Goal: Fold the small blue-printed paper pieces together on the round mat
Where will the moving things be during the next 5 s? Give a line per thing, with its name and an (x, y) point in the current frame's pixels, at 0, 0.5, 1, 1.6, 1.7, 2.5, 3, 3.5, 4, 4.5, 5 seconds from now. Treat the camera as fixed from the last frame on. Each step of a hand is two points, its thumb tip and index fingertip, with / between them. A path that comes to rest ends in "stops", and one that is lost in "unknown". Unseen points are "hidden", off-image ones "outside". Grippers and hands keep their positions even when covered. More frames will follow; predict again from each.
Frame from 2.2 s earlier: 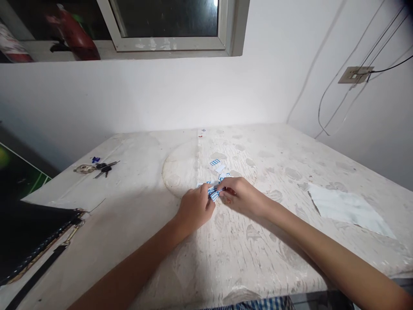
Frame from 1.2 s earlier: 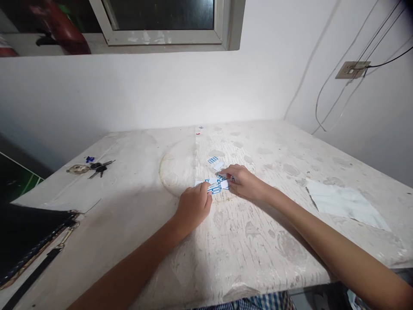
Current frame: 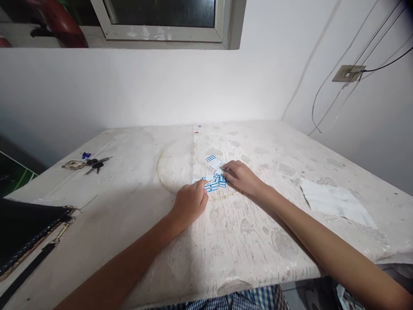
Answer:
left hand: (204, 190)/(206, 186) (203, 190)/(206, 185) (203, 190)/(205, 185) (206, 194)/(206, 192) (207, 193)/(206, 190) (205, 195)/(205, 191) (205, 193)/(206, 190) (203, 192)/(206, 181) (201, 195)/(204, 185) (204, 193)/(199, 195) (206, 194)/(203, 189)
right hand: (227, 173)/(221, 169) (228, 167)/(224, 160) (219, 173)/(223, 174) (211, 188)/(215, 191) (213, 188)/(216, 191) (210, 192)/(210, 193) (218, 190)/(207, 180) (217, 190)/(208, 181) (217, 193)/(208, 186) (217, 193)/(213, 191) (217, 192)/(208, 191)

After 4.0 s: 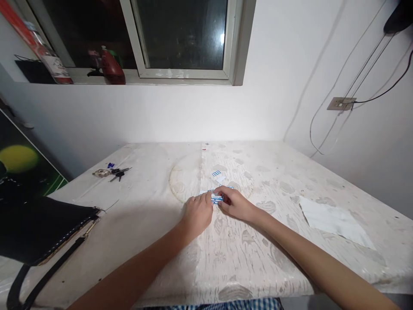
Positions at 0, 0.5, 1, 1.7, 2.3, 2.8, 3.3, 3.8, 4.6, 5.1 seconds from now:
bunch of blue-printed paper pieces: (216, 198) (214, 198) (215, 200) (218, 199) (216, 198) (215, 199) (217, 197) (219, 197) (216, 192) (210, 190)
small blue-striped paper piece: (217, 175) (217, 175) (217, 175) (218, 173) (220, 179) (218, 196) hidden hidden hidden hidden
left hand: (209, 204)/(212, 196) (211, 202)/(207, 204) (213, 203)/(210, 199) (212, 202)/(213, 204) (212, 200)/(210, 202) (212, 201)/(210, 203) (213, 200)/(211, 200) (212, 200)/(211, 201) (209, 195)/(209, 197) (206, 193)/(205, 198)
right hand: (223, 203)/(215, 196) (222, 203)/(219, 201) (222, 203)/(215, 201) (224, 177)/(215, 174) (222, 178)/(217, 180) (222, 196)/(223, 196) (233, 196)/(224, 190) (233, 199)/(218, 188) (229, 196)/(218, 183) (230, 185)/(225, 183)

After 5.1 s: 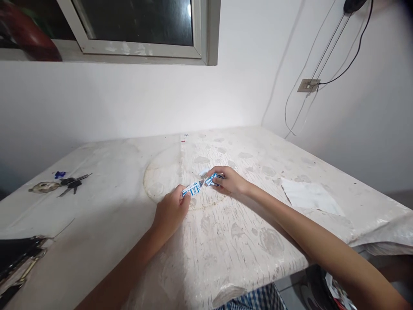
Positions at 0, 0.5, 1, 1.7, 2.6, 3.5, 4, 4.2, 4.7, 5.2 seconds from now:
bunch of blue-printed paper pieces: (192, 189) (197, 192) (200, 199) stops
left hand: (187, 194)/(186, 200) (193, 197)/(191, 203) (198, 207)/(193, 208) (195, 204)/(192, 208) (196, 203)/(193, 208) (198, 207)/(196, 206) stops
right hand: (213, 180)/(207, 178) (208, 185)/(204, 180) (205, 198)/(201, 198) (210, 191)/(205, 190) (217, 201)/(204, 198) (202, 197)/(203, 196) (208, 196)/(198, 191) (210, 191)/(204, 187) (210, 197)/(202, 198) (214, 197)/(199, 195)

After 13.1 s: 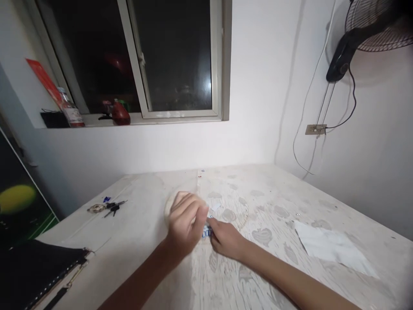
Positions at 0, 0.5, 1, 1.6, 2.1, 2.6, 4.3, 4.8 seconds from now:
bunch of blue-printed paper pieces: (206, 232) (215, 229) (217, 227) (211, 220) (204, 222) (209, 235) (195, 219) (197, 221)
left hand: (202, 207)/(204, 219) (210, 220)/(212, 226) (220, 229)/(215, 233) (215, 217)/(215, 222) (204, 212)/(210, 219) unknown
right hand: (214, 236)/(204, 222) (220, 233)/(214, 233) (223, 232)/(221, 236) (226, 225)/(220, 222) (224, 213)/(219, 213) (215, 230)/(207, 230) (212, 212)/(204, 210) (207, 224)/(202, 213)

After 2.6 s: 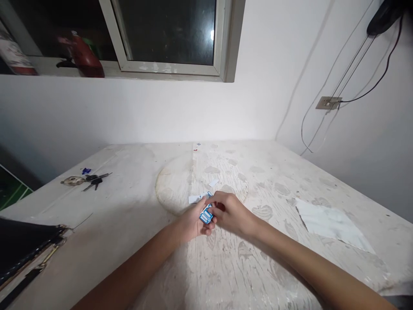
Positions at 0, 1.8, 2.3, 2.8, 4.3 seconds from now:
bunch of blue-printed paper pieces: (206, 214) (189, 196) (192, 199) (195, 202) (192, 195)
right hand: (212, 209)/(203, 209) (209, 189)/(199, 186) (203, 202)/(196, 189) (205, 193)/(202, 191) (200, 184)/(195, 183)

